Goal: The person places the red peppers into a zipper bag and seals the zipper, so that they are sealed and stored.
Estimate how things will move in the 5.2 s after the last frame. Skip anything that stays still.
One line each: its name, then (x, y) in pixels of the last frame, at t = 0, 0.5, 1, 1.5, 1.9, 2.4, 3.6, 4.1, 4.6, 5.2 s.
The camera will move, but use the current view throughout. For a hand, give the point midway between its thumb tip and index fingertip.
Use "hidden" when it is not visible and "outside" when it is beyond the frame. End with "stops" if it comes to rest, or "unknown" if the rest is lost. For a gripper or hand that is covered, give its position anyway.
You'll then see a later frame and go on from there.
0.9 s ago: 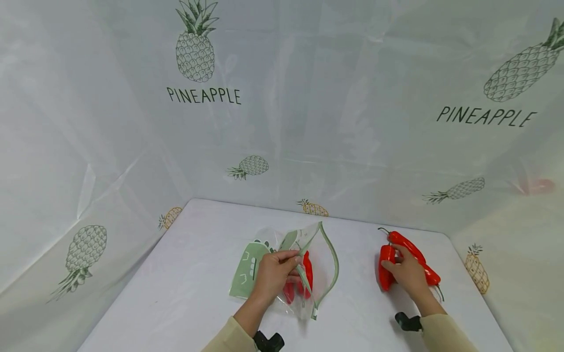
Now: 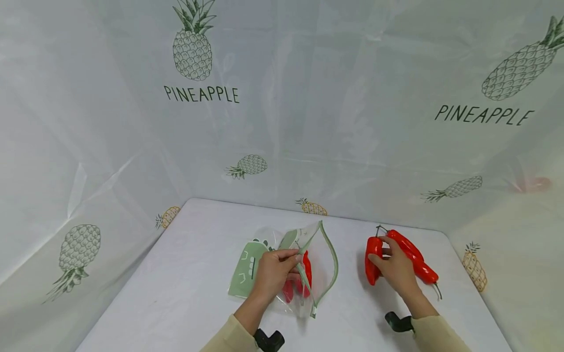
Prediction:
red pepper: (373, 260) (367, 258) (358, 258) (341, 262) (329, 263) (317, 269) (314, 271) (313, 272) (308, 282) hidden
right hand: (380, 252) (373, 249) (363, 247) (348, 251) (336, 256) (323, 264) (317, 263) (316, 262) (315, 264) (323, 257)

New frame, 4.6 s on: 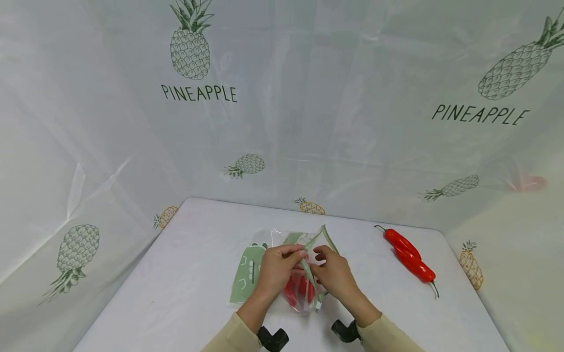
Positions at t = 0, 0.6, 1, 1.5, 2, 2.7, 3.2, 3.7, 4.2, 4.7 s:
red pepper: (415, 267) (415, 267) (415, 267) (415, 267) (415, 267) (415, 267) (415, 267) (415, 267) (412, 267) (404, 263)
right hand: (314, 262) (322, 255) (336, 250) (358, 243) (377, 245) (418, 248) (431, 254) (429, 261) (426, 267) (418, 264)

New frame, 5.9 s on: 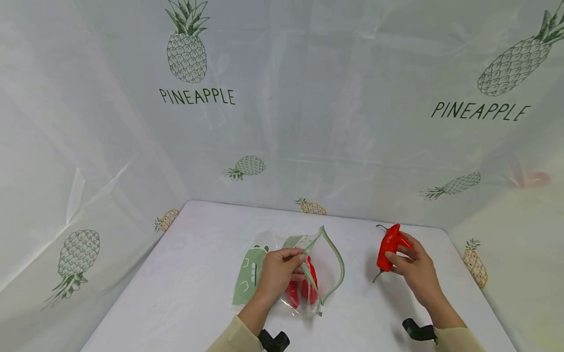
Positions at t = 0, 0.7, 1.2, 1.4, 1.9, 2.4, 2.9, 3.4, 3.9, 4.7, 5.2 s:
red pepper: (388, 248) (372, 249) (361, 246) (355, 248) (336, 254) (317, 262) (313, 264) (315, 257) (311, 260) (310, 266) (310, 266)
left hand: (308, 257) (309, 258) (310, 258) (310, 258) (311, 257) (309, 249) (308, 246) (310, 251) (308, 245) stops
right hand: (399, 245) (381, 243) (369, 243) (362, 243) (342, 251) (319, 261) (312, 264) (315, 252) (308, 252) (321, 249) (334, 241)

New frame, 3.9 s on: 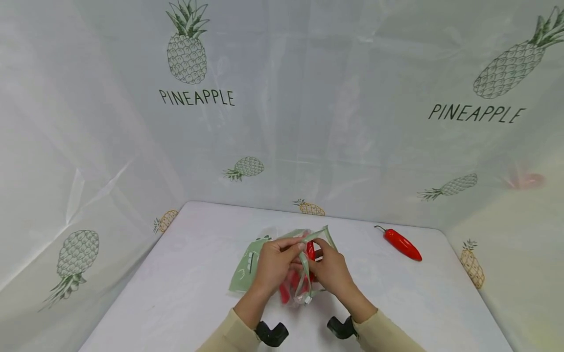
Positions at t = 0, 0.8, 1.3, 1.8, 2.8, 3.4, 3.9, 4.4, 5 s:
red pepper: (402, 244) (402, 244) (402, 244) (402, 244) (402, 244) (402, 244) (402, 244) (397, 240) (383, 243)
left hand: (307, 246) (302, 245) (305, 248) (308, 250) (309, 256) (310, 258) stops
right hand: (307, 252) (319, 249) (332, 241) (348, 236) (392, 226) (410, 228) (412, 232) (407, 236) (386, 237)

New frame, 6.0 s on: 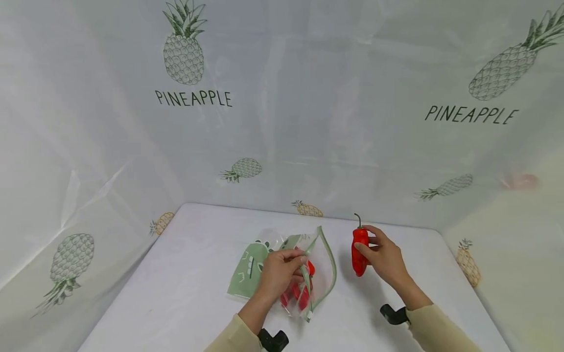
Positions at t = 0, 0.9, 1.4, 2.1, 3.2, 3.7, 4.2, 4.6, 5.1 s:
red pepper: (360, 251) (340, 278) (330, 285) (315, 273) (307, 283) (307, 283) hidden hidden hidden
left hand: (310, 260) (310, 257) (312, 257) (315, 262) (302, 258) (309, 267) (311, 275) (315, 281) (314, 284)
right hand: (364, 239) (338, 261) (323, 269) (312, 255) (329, 236) (319, 244) (318, 248) (319, 247) (326, 241)

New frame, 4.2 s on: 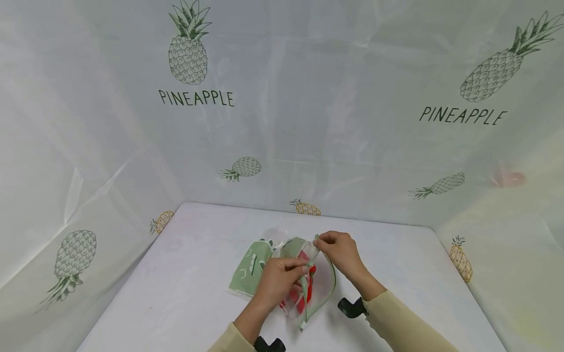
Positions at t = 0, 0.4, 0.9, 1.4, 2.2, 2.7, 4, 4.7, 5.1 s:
clear zipper bag with green print: (285, 275) (284, 276) (285, 276) (287, 276) (304, 259) (312, 246) (312, 250) stops
left hand: (312, 270) (315, 276) (315, 279) (298, 323) (300, 305) (275, 264) (274, 280) (273, 281) (274, 288)
right hand: (318, 245) (318, 243) (325, 238) (329, 236) (354, 237) (361, 268) (368, 282) stops

